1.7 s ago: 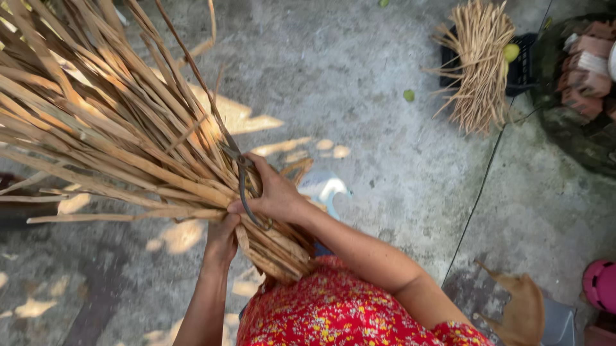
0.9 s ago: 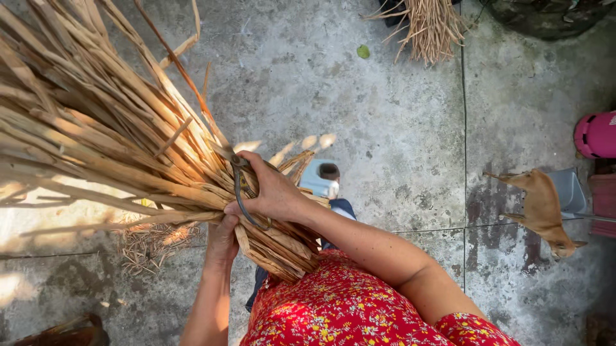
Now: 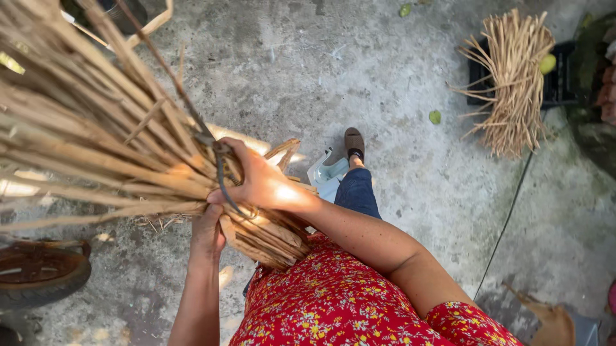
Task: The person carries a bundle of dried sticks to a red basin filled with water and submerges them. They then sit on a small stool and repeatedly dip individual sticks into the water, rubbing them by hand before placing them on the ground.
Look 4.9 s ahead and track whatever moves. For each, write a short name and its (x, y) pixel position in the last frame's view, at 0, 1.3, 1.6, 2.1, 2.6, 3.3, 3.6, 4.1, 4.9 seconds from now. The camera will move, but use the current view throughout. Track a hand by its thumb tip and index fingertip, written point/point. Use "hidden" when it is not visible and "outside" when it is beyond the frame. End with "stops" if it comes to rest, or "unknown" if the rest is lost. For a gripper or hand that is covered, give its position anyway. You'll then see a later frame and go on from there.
large bundle of dried sticks: (149, 149) outside outside outside outside outside outside outside outside
metal scissors: (218, 154) outside outside outside outside outside outside outside outside
left hand: (218, 204)/(215, 180) outside outside outside outside outside outside outside outside
right hand: (212, 200)/(222, 139) outside outside outside outside outside outside outside outside

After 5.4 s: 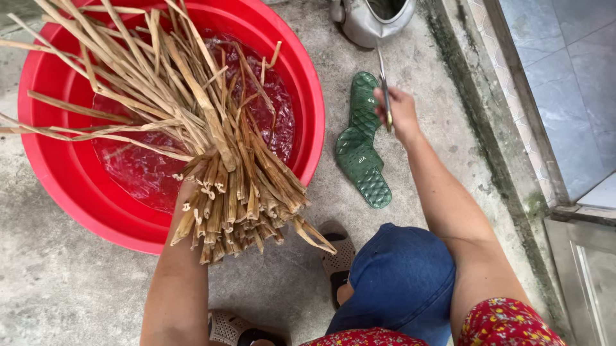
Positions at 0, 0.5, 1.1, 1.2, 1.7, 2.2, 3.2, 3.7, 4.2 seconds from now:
large bundle of dried sticks: (197, 135) (213, 142) (203, 117) (199, 110) (189, 87) (183, 101) (187, 107) (223, 99) (223, 140)
metal scissors: (385, 91) (372, 116) stops
left hand: (218, 146)/(234, 150) (216, 140)/(230, 144) (210, 134)/(195, 138) (208, 128)/(184, 133) (204, 128)/(185, 129) (171, 110)/(172, 115) (175, 118)/(191, 116) (233, 120)/(264, 102) (216, 152)/(255, 131)
right hand: (374, 91)/(375, 92) (256, 114)/(279, 97) (209, 124)/(234, 101) (206, 115)/(228, 96) (190, 104)/(213, 87) (179, 115)/(211, 84) (185, 113)/(182, 119) (230, 97)/(258, 92) (242, 130)/(251, 121)

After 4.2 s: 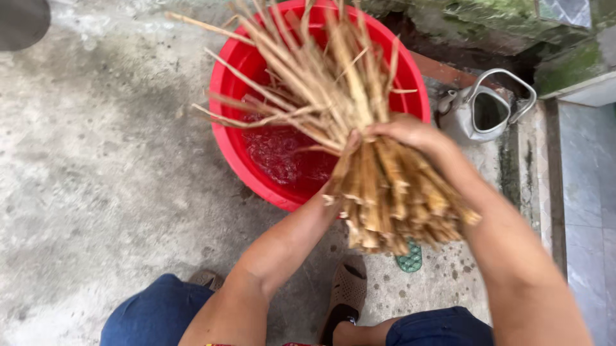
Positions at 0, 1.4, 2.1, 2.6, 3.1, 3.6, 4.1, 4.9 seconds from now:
large bundle of dried sticks: (356, 130) (130, 147) (138, 155) (128, 143) stops
single bent dried stick: hidden (221, 117) (213, 108) (202, 182) hidden hidden hidden hidden
left hand: (362, 130)/(381, 138) (149, 176)/(122, 167) (137, 168)/(94, 170) (109, 273)/(67, 273) outside outside outside outside
right hand: (371, 132)/(371, 132) (182, 187)/(182, 167) (196, 103)/(194, 99) (195, 201)/(180, 154) (264, 312)/(263, 299) outside outside outside

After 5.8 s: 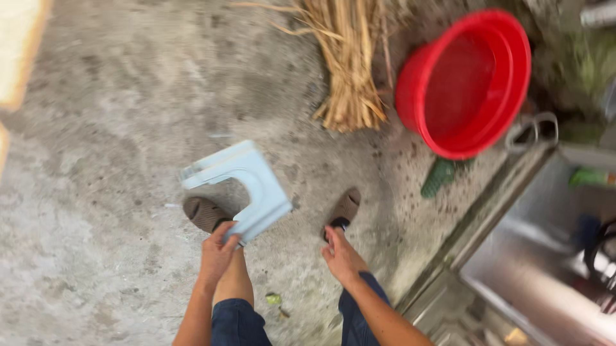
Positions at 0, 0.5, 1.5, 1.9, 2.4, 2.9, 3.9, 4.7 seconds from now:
light blue plastic stool: (241, 187) (432, 240) (432, 199) (408, 205) (394, 217) (376, 197) (397, 196) (397, 196)
left hand: (236, 235)/(235, 224) (433, 253)/(431, 247) (438, 152)/(441, 146) (433, 147)/(436, 143) (454, 119)/(452, 114) (469, 130)/(472, 120) (468, 122)/(469, 118) (443, 131)/(443, 124)
right hand: (322, 249)/(326, 226) (462, 292)/(457, 239) (433, 205)/(434, 206) (407, 201)/(411, 211) (390, 194)/(388, 201) (369, 188)/(370, 191) (465, 167)/(467, 167) (450, 168)/(450, 166)

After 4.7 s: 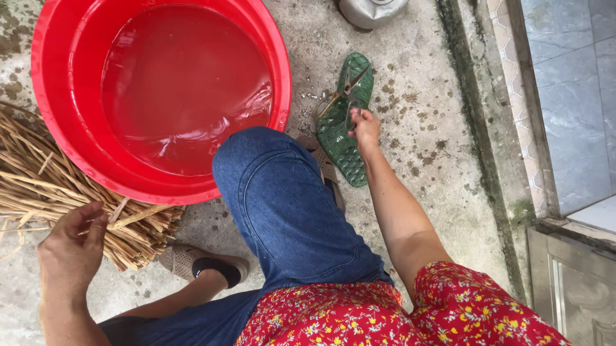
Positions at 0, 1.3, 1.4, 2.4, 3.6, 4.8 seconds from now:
metal scissors: (346, 93) (531, 135) (521, 140) (331, 101) stops
green rubber slipper: (355, 82) (511, 148) (514, 150) (504, 156) stops
green rubber slipper: (342, 146) (342, 146) (342, 146) (370, 154) hidden hidden
left hand: (103, 218)/(98, 206) (127, 200)/(120, 190) (127, 201)/(120, 188) (136, 192)/(127, 177) (32, 253)/(31, 246) (75, 207)/(84, 206)
right hand: (355, 114)/(352, 112) (535, 158)/(530, 152) (526, 160)/(522, 151) (374, 149)/(383, 142) (219, 96)/(202, 92) (130, 157)/(126, 156)

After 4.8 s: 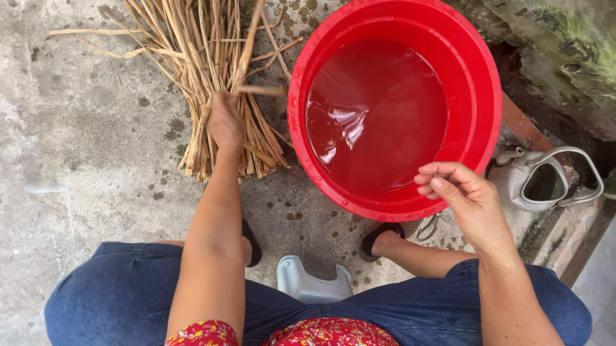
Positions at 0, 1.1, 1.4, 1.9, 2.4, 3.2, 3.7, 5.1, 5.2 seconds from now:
red plastic basin: (395, 108) (395, 108) (395, 108) (388, 109) (383, 128) (375, 138) stops
small bunch of dried sticks: (241, 72) (303, 39) (373, 120) (373, 120) (373, 120) (350, 131) (324, 145) (334, 128) (324, 135)
left hand: (231, 98)/(232, 102) (313, 52)/(308, 47) (346, 127)/(319, 90) (304, 151)/(286, 118) (305, 184)/(279, 155) (327, 187)/(314, 161) (318, 177)/(310, 162) (329, 158)/(334, 155) (325, 160)/(326, 160)
right hand: (436, 179)/(425, 170) (407, 186)/(402, 169) (383, 177)/(388, 164) (355, 207)/(356, 198) (352, 227)/(361, 218) (327, 181)/(348, 153) (325, 191)/(329, 185) (325, 168)/(318, 179) (309, 186)/(309, 178)

